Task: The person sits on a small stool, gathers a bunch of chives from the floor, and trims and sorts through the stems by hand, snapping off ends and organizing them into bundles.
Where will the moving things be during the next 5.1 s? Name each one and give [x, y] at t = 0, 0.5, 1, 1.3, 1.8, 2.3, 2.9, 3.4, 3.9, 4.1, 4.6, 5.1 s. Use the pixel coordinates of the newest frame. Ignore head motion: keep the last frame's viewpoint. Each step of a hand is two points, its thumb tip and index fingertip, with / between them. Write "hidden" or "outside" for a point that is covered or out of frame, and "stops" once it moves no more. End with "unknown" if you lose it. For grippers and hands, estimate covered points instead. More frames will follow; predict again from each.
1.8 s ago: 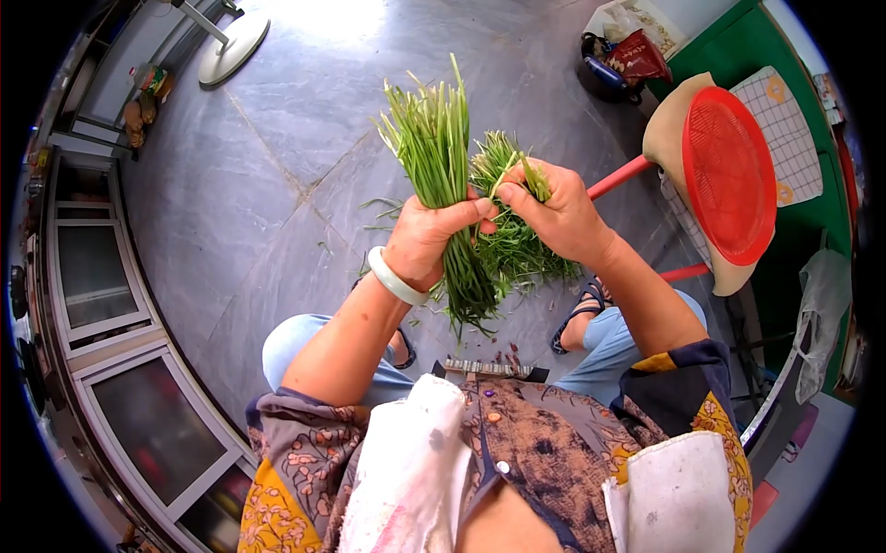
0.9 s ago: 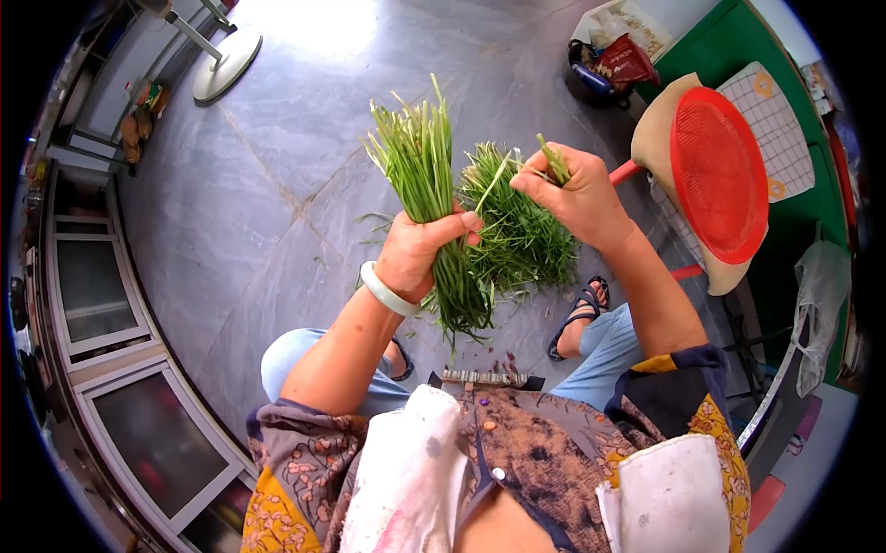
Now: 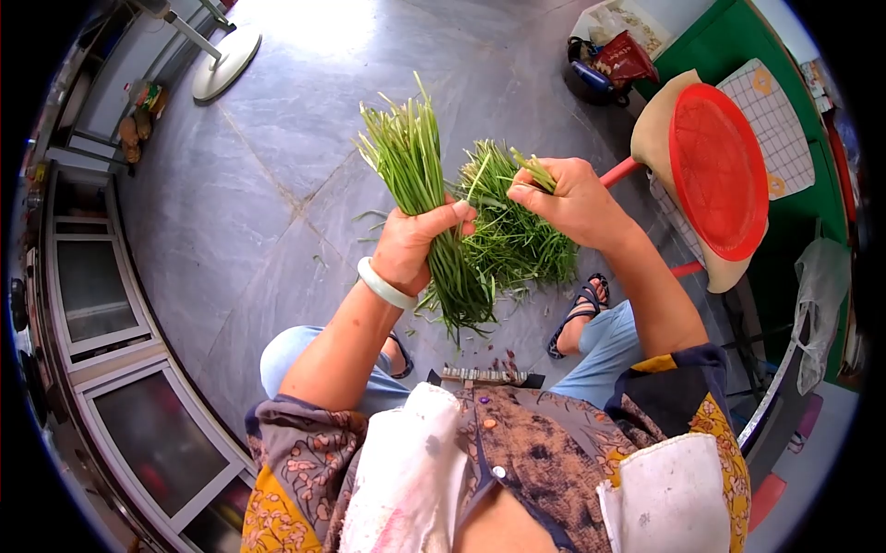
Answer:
large bunch of chives: [426, 205] [430, 207] [455, 216] [453, 223] [443, 223] [430, 218] [426, 209] [451, 214] [462, 222] [465, 223] [445, 214] [333, 197]
small bunch of chives: [543, 182] [527, 190] [527, 204] [565, 171] [609, 156] [627, 148] [648, 144] [546, 175] [532, 180] [535, 187] [545, 186] [624, 165]
left hand: [463, 207]/[458, 204] [464, 204]/[462, 203] [484, 226]/[483, 217] [486, 240]/[485, 236] [473, 238]/[472, 229] [461, 229]/[459, 220] [454, 213]/[457, 199] [463, 229]/[487, 201] [477, 246]/[505, 210] [475, 245]/[503, 215] [466, 222]/[475, 206] [344, 188]/[350, 170]
right hand: [517, 194]/[522, 194] [496, 199]/[510, 207] [515, 153]/[502, 176] [614, 93]/[593, 101] [686, 91]/[668, 92] [705, 96]/[686, 92] [677, 91]/[647, 90] [510, 167]/[502, 176] [496, 175]/[495, 181] [500, 179]/[503, 183] [519, 152]/[518, 160] [624, 102]/[614, 111]

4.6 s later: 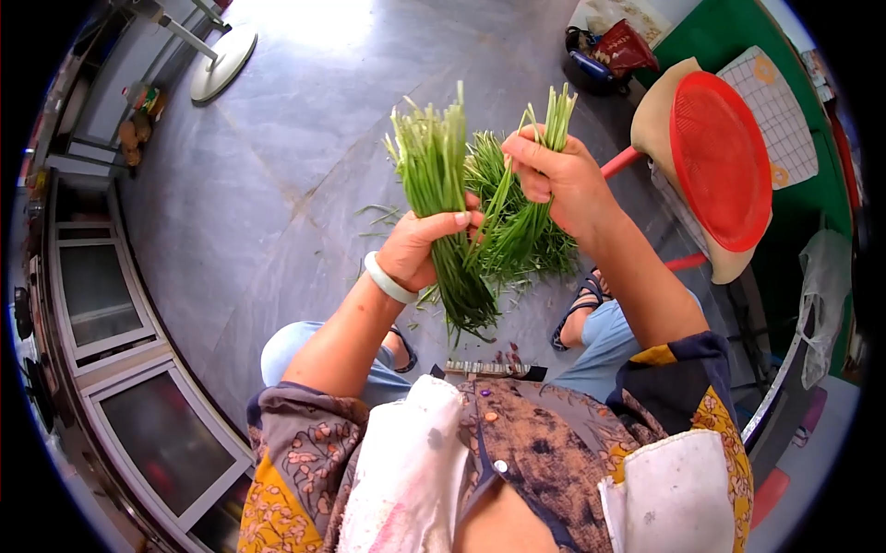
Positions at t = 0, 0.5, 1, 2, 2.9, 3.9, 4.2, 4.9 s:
large bunch of chives: [442, 207] [330, 193] [385, 194] [437, 203] stops
small bunch of chives: [541, 177] [622, 154] [585, 169] [551, 179] [516, 206] [525, 201] stops
left hand: [463, 215]/[473, 198] [341, 183]/[347, 166] [409, 179]/[411, 171] [467, 208]/[468, 199] [472, 210]/[475, 198] [468, 204]/[467, 195] [472, 206]/[470, 196] [474, 210]/[472, 199]
right hand: [515, 143]/[514, 151] [621, 90]/[610, 100] [570, 110]/[565, 118] [526, 127]/[528, 151] [484, 184]/[480, 193] [495, 170]/[492, 181] [492, 183]/[484, 183] [498, 172]/[495, 172]

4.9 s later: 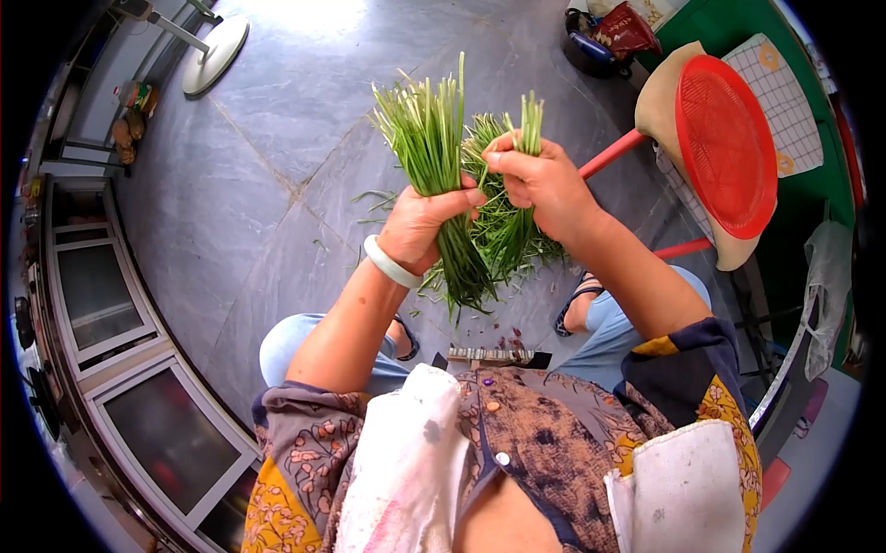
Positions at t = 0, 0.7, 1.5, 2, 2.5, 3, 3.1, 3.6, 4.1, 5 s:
large bunch of chives: [439, 187] [437, 187] [430, 185] [428, 184] [437, 188] [448, 194] [460, 205] [387, 189] [370, 175] [440, 181]
small bunch of chives: [525, 182] [522, 179] [532, 175] [533, 174] [516, 183] [553, 151] [551, 157] [633, 126] [608, 135] [524, 174]
left hand: [475, 195]/[472, 183] [471, 190]/[470, 181] [461, 186]/[461, 178] [458, 183]/[460, 176] [466, 187]/[471, 179] [465, 206]/[484, 203] [480, 220]/[494, 211] [398, 189]/[408, 179] [390, 153]/[388, 155] [479, 186]/[474, 174]
right hand: [499, 155]/[496, 155] [486, 168]/[482, 176] [498, 153]/[502, 155] [501, 149]/[498, 165] [495, 158]/[488, 170] [529, 101]/[521, 112] [520, 109]/[515, 116] [637, 60]/[635, 67] [596, 73]/[587, 92] [487, 152]/[491, 165]

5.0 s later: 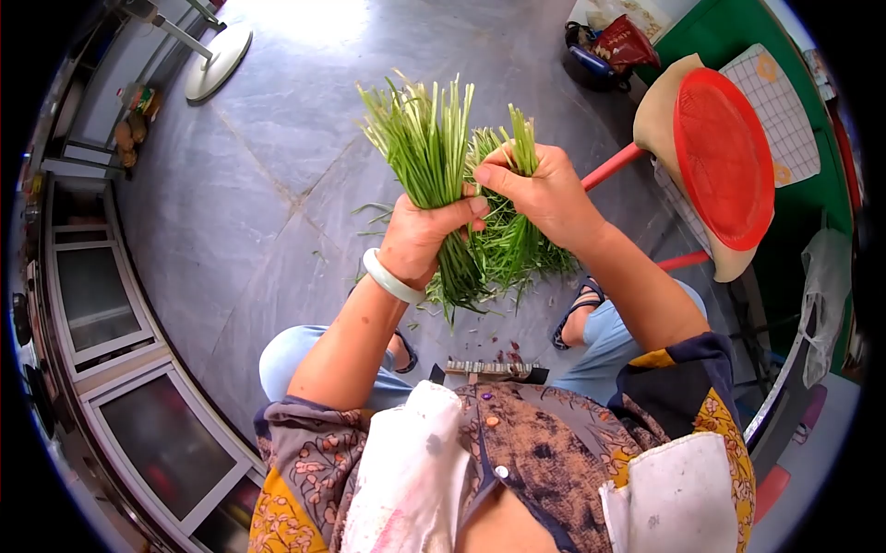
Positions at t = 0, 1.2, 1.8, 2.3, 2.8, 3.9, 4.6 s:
small bunch of chives: [523, 191] [542, 181] [521, 188] stops
left hand: [479, 202]/[473, 190] [458, 192]/[466, 195] [463, 195]/[473, 196] [474, 200]/[474, 198] [477, 203]/[477, 200] [473, 204]/[474, 202] [483, 213]/[484, 210]
right hand: [487, 169]/[491, 182] [507, 153]/[506, 162] [491, 179]/[489, 186] [495, 180]/[493, 188] [499, 182]/[499, 188] [495, 180]/[497, 187] [503, 190]/[509, 192]

